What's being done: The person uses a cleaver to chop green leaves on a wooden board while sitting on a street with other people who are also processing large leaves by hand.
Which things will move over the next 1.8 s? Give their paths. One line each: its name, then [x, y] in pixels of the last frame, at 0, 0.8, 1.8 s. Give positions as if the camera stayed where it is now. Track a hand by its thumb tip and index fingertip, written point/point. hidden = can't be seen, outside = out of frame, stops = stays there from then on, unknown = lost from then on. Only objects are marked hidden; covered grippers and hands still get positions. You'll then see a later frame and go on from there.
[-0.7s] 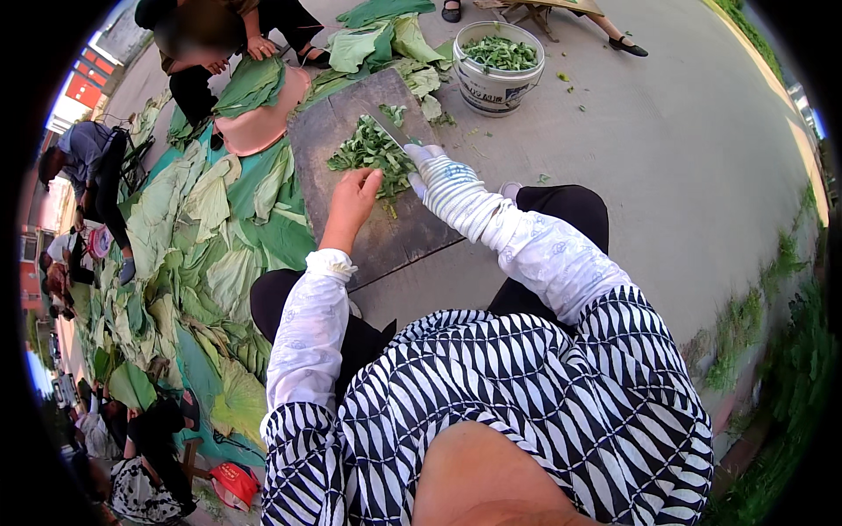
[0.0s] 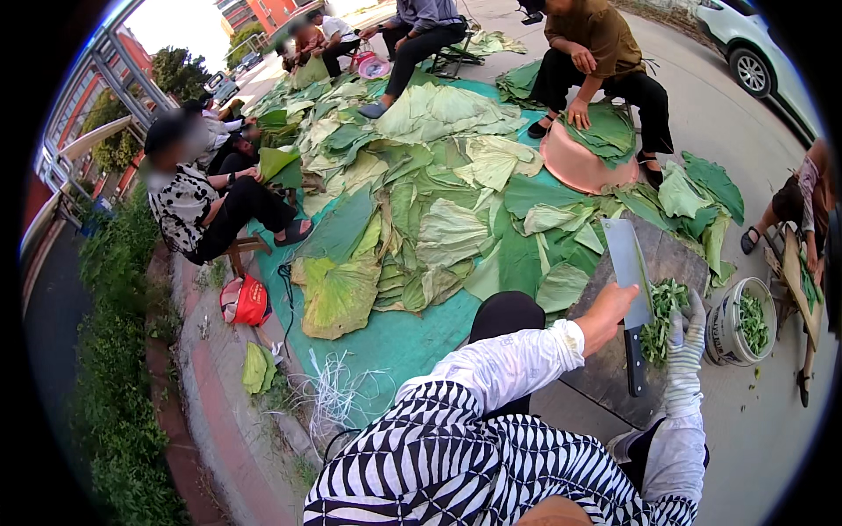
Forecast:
cleaver with black handle: [629, 287] [628, 281] [589, 246]
pile of chopped green leaves: [663, 317] [667, 320] [634, 307]
left hand: [632, 283]/[633, 285] [632, 284]/[634, 286] [592, 227]/[592, 222]
right hand: [673, 312]/[686, 291] [619, 355]/[639, 307] [614, 322]/[612, 285]

